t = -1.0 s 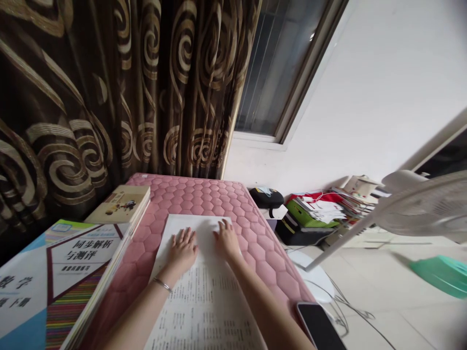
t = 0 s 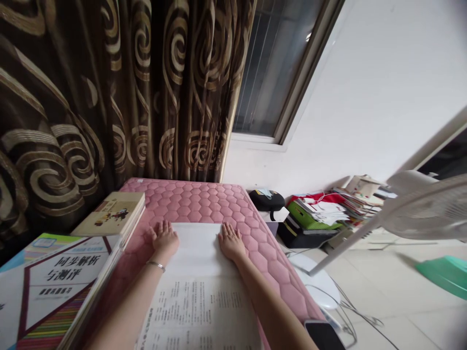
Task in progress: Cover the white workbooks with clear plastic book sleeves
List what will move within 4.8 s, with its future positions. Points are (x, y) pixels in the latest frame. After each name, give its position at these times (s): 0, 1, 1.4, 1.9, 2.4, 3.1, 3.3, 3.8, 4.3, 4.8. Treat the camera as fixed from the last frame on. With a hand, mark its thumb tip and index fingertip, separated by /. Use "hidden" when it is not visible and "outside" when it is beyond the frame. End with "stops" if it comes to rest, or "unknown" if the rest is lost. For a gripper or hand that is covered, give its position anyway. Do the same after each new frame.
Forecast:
white and tan workbook in clear plastic sleeve: (198, 280) (196, 283) (192, 288) (193, 293) (192, 313) (193, 313) (193, 313) (192, 319) stops
left hand: (175, 232)/(173, 223) (173, 235)/(166, 226) outside/(221, 325) unknown
right hand: (219, 234)/(223, 225) (218, 233)/(222, 224) (216, 235)/(216, 224) (197, 243)/(203, 231) (197, 265)/(205, 249) (202, 264)/(204, 247) (193, 256)/(196, 242) (218, 254)/(224, 242) (218, 254)/(224, 242) (192, 254)/(197, 242)

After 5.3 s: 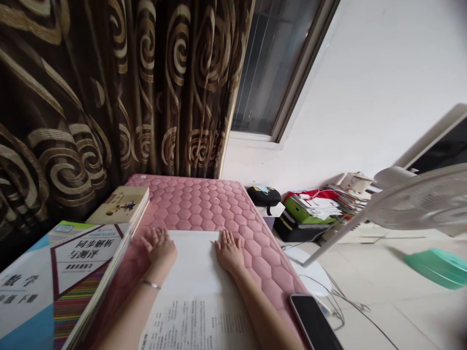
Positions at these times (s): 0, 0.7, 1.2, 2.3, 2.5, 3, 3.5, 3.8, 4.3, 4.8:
left hand: (174, 240)/(171, 229) (199, 247)/(203, 233) (164, 244)/(165, 232) (154, 280)/(159, 265) (154, 280)/(158, 264) (154, 280)/(159, 264) (155, 280)/(158, 265) (155, 278)/(159, 264) (199, 274)/(199, 258) (234, 278)/(230, 259)
right hand: (217, 241)/(224, 231) (198, 241)/(199, 231) (221, 242)/(226, 232) (163, 236)/(173, 225) (160, 254)/(170, 235) (159, 247)/(167, 235) (162, 230)/(171, 225) (167, 263)/(172, 243) (219, 274)/(215, 258) (230, 240)/(236, 239)

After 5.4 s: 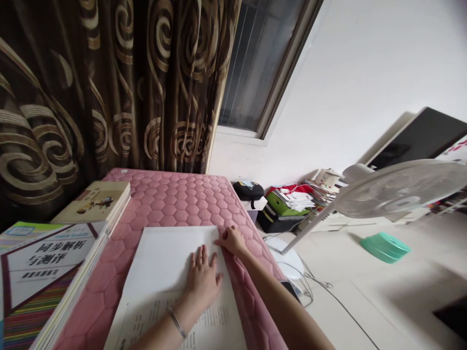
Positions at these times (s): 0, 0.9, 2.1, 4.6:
white and tan workbook in clear plastic sleeve: (175, 291) (176, 291) (180, 292) (200, 256)
left hand: (220, 272)/(215, 253) (221, 274)/(215, 253) (178, 245)/(180, 232) (133, 269)/(145, 269)
right hand: (217, 240)/(224, 238) (214, 224)/(221, 225) (206, 245)/(207, 232) (243, 241)/(248, 246)

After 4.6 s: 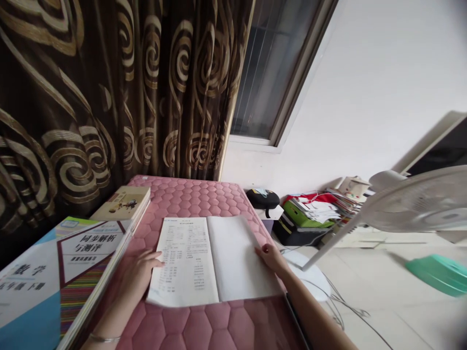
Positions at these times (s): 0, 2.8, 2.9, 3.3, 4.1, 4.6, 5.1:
white and tan workbook in clear plastic sleeve: (213, 258) (184, 258) (185, 258) (188, 259) (186, 259) (187, 259) (190, 257)
left hand: (153, 264)/(163, 265) (145, 284)/(151, 292) unknown
right hand: (256, 247)/(262, 253) (157, 242)/(161, 229) (160, 250)/(164, 234) (197, 227)/(202, 218) (182, 278)/(181, 259) (167, 229)/(169, 219) (198, 229)/(202, 221)

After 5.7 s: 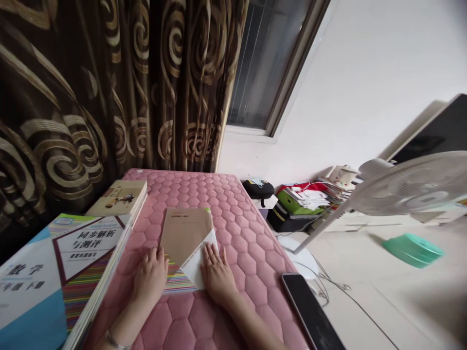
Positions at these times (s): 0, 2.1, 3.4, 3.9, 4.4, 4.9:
left hand: (165, 257)/(163, 249) (200, 243)/(199, 229) (179, 219)/(176, 210) (185, 268)/(186, 248) (179, 268)/(182, 250) (167, 260)/(177, 250)

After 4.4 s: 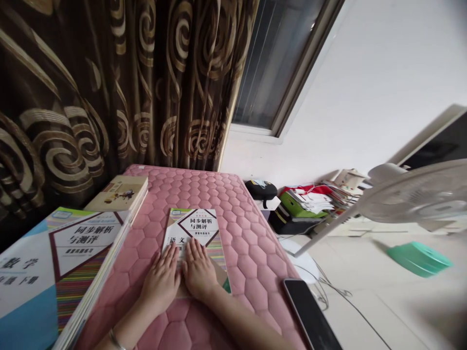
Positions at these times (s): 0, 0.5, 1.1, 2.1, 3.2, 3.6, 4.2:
white and tan workbook in clear plastic sleeve: (193, 249) (193, 249) (193, 247) (198, 230) stops
left hand: (177, 268)/(180, 249) (165, 259)/(175, 249) (160, 248)/(167, 245) (179, 256)/(187, 252) (180, 265)/(186, 261) (163, 265)/(170, 262) (159, 265)/(169, 262)
right hand: (184, 259)/(187, 241) (215, 252)/(213, 244) (222, 239)/(222, 244) (220, 229)/(222, 231) (200, 264)/(200, 262) (227, 266)/(224, 261) (230, 266)/(224, 261)

